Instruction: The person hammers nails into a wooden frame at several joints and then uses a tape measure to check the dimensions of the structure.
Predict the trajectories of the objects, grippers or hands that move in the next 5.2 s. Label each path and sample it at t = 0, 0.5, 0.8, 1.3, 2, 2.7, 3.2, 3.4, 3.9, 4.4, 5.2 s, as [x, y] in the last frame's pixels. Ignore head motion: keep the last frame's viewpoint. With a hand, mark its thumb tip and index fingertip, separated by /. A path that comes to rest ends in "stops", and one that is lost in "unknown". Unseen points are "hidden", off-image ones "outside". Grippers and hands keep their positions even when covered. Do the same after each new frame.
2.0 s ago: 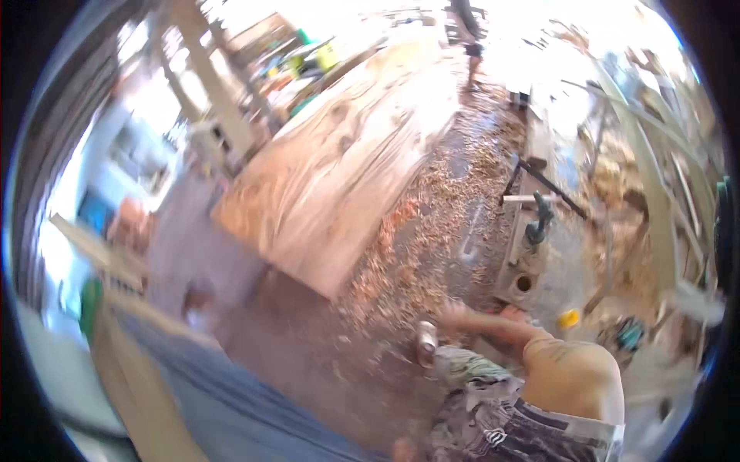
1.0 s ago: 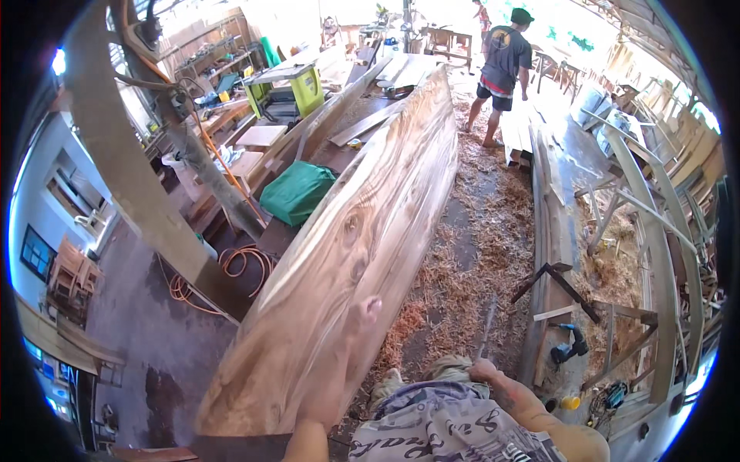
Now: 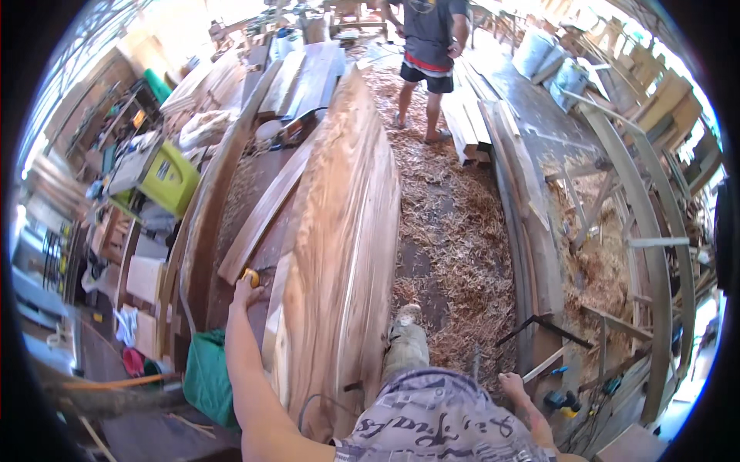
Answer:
yellow tape measure: [250, 278] [247, 257] [334, 287] [550, 334] [582, 449] outside outside outside outside [631, 447] [656, 420]
left hand: [265, 290]/[253, 273] [245, 258]/[242, 261] [300, 205]/[298, 205] [528, 321]/[536, 319] [567, 456]/[567, 446] outside outside outside outside [630, 443]/[624, 445] [648, 420]/[643, 423]
right hand: [500, 378]/[501, 381] [479, 346]/[477, 351] [483, 348]/[482, 353] [558, 387]/[544, 376] [584, 458]/[578, 447] outside unknown

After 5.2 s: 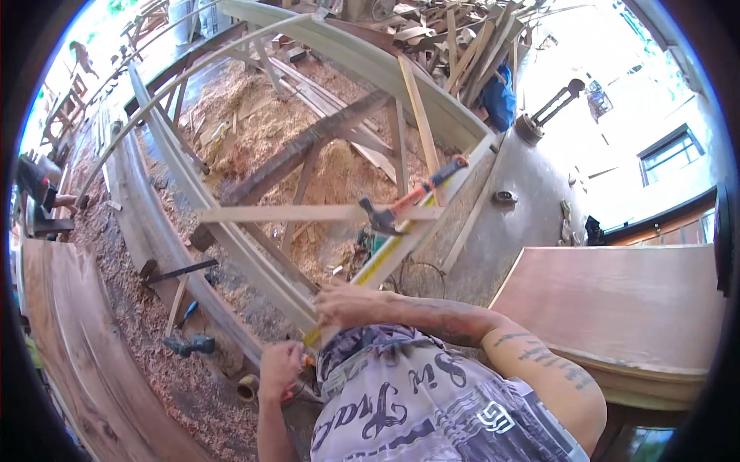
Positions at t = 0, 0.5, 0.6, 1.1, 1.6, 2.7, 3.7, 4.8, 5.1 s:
yellow tape measure: [301, 349] [290, 362] [282, 366] [272, 375] [273, 377] [282, 372] [266, 375] outside outside
left hand: [300, 346]/[299, 352] [295, 359]/[293, 356] [286, 368]/[286, 364] [278, 379]/[278, 382] [280, 372]/[278, 374] [285, 366]/[285, 363] [270, 369]/[269, 369] outside outside
right hand: [328, 324]/[323, 317] [348, 305]/[344, 303] [360, 293]/[354, 291] [375, 277]/[373, 273] [375, 268]/[375, 263] [372, 268]/[376, 265] [327, 300]/[318, 288] [358, 242]/[365, 243] [372, 259]/[369, 249]

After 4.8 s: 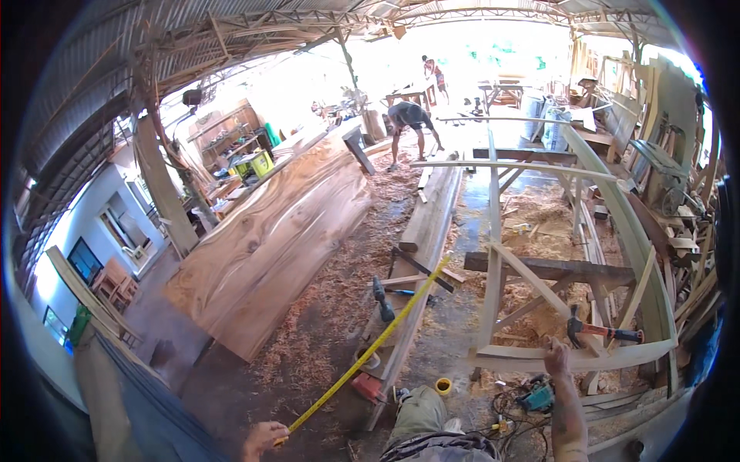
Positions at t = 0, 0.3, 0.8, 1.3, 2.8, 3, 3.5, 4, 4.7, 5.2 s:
yellow tape measure: [279, 438] [256, 449] [245, 449] [217, 438] [269, 300] [272, 285] [285, 266] [312, 236] [340, 200] [382, 176]
left hand: [287, 431]/[289, 433] [259, 442]/[262, 445] outside [216, 434]/[221, 436] [266, 299]/[268, 302] [274, 285]/[274, 286] [292, 262]/[293, 265] [316, 233]/[316, 235] [347, 198]/[346, 200] [387, 173]/[386, 175]
right hand: [548, 338]/[550, 346] [544, 354]/[549, 350] [402, 440]/[415, 436] [357, 426]/[367, 425] [304, 317]/[310, 321] [303, 335]/[307, 338] [350, 280]/[352, 284] [345, 197]/[348, 200] [359, 238]/[360, 245] [327, 252]/[325, 255]

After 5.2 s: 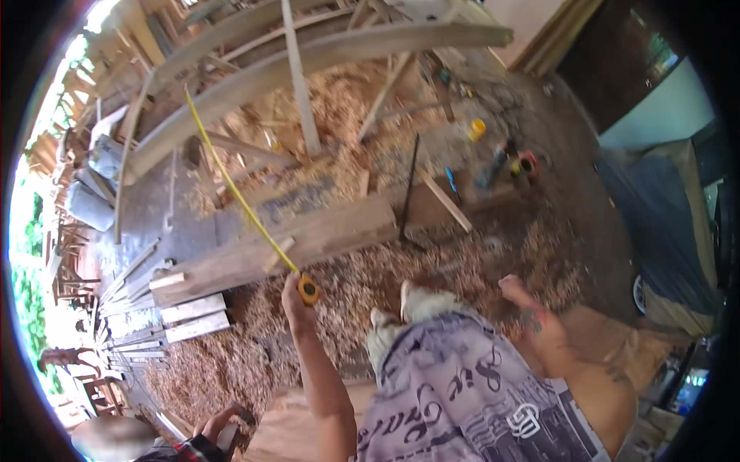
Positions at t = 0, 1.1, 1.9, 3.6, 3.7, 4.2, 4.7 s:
yellow tape measure: [308, 289] [314, 181] [271, 142] [312, 65] stops
left hand: [293, 279]/[299, 279] [309, 162]/[316, 165] [300, 143]/[302, 149] [316, 74]/[315, 78] stops
right hand: [497, 281]/[499, 284] [517, 262]/[519, 266] [308, 54]/[306, 64] [291, 24]/[293, 29] stops

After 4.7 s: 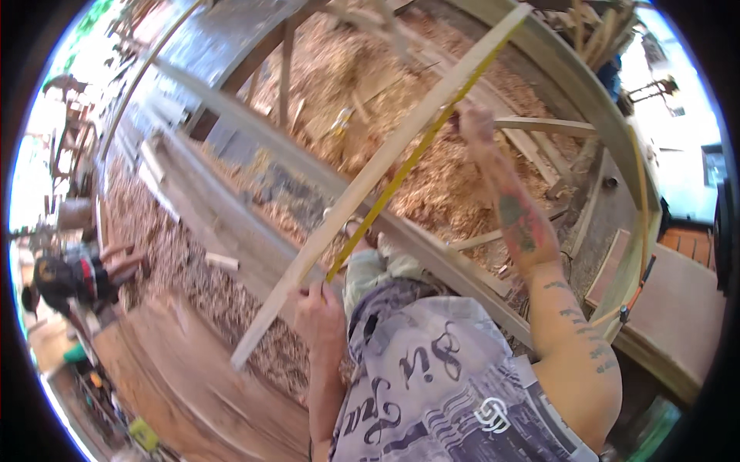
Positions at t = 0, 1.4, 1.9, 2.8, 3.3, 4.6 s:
left hand: [324, 290]/[321, 288] [321, 276]/[317, 273] [316, 292]/[314, 292] [320, 285]/[317, 284] [319, 286]/[316, 283] [319, 278]/[317, 283]
right hand: [455, 104]/[449, 111] [400, 142]/[393, 148] [445, 126]/[415, 132] [464, 86]/[452, 87] [465, 89]/[453, 87] [474, 87]/[452, 86]

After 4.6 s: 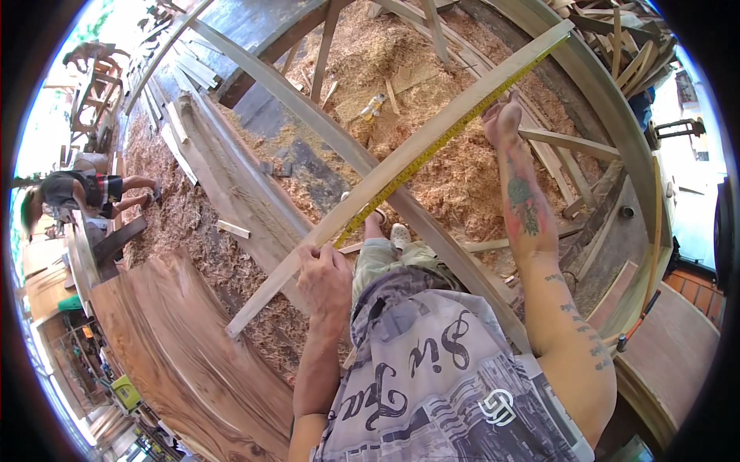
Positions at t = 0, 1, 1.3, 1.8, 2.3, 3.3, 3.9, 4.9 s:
right hand: [513, 91]/[492, 86] [395, 146]/[387, 150] [438, 123]/[423, 127] [447, 123]/[428, 125] [415, 147]/[404, 154] [514, 86]/[505, 85] [513, 90]/[510, 94] [521, 91]/[505, 87]

